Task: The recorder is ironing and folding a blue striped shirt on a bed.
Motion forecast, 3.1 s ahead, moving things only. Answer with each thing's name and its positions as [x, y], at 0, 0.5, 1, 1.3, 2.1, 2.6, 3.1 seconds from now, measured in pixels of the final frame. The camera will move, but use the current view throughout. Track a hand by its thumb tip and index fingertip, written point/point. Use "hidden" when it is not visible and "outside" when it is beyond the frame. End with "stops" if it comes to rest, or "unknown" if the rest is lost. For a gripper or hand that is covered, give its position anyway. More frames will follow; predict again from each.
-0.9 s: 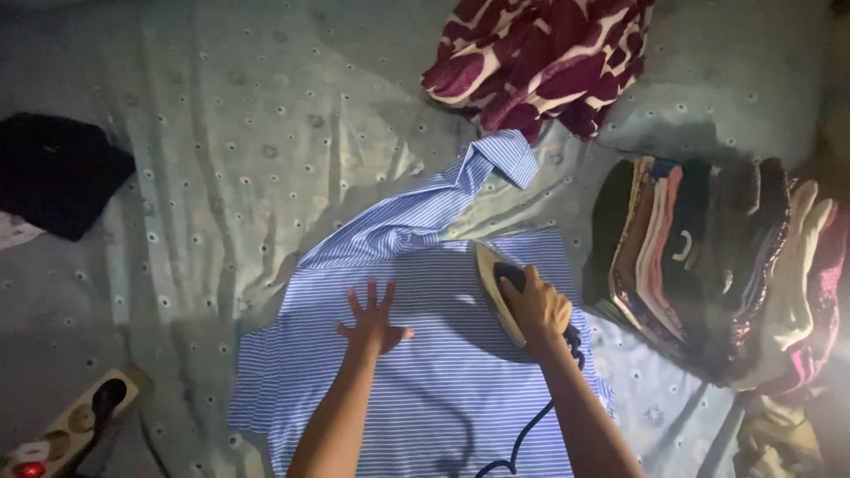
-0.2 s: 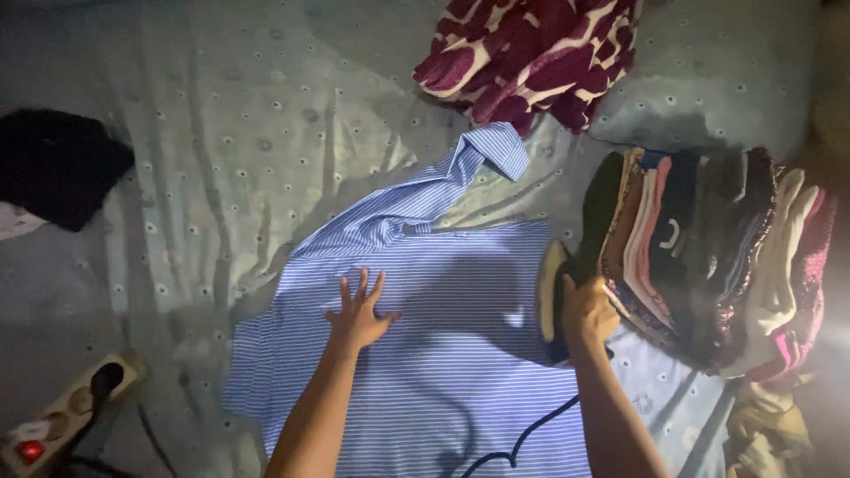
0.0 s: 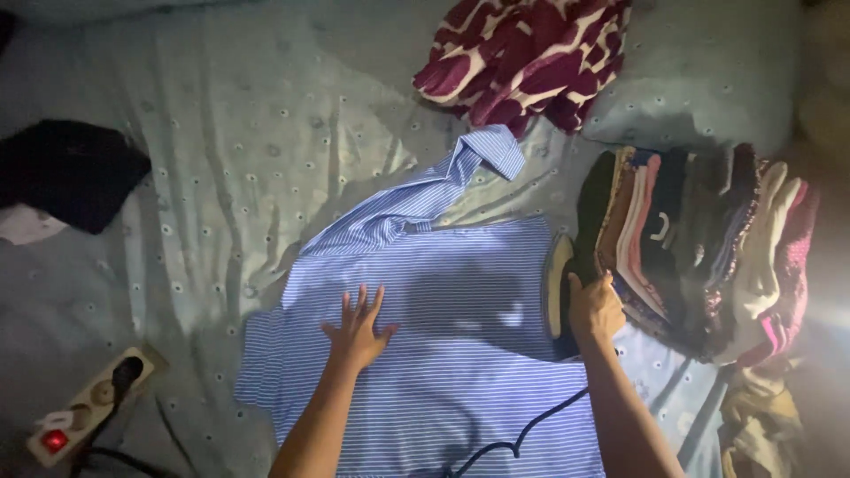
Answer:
clothes iron: [567, 296] [616, 361] [710, 438] [720, 407] [690, 378] [677, 373] [677, 373]
left hand: [399, 326]/[381, 287] [404, 387]/[375, 345] [438, 429]/[407, 378] [483, 429]/[452, 369] [481, 421]/[452, 370] [475, 413]/[444, 365] [355, 355]/[301, 314]
right hand: [571, 275]/[602, 280] [632, 359]/[655, 356] [718, 441]/[733, 451] [716, 418]/[742, 427] [690, 386]/[714, 388] [707, 380]/[751, 389] [491, 330]/[513, 293]

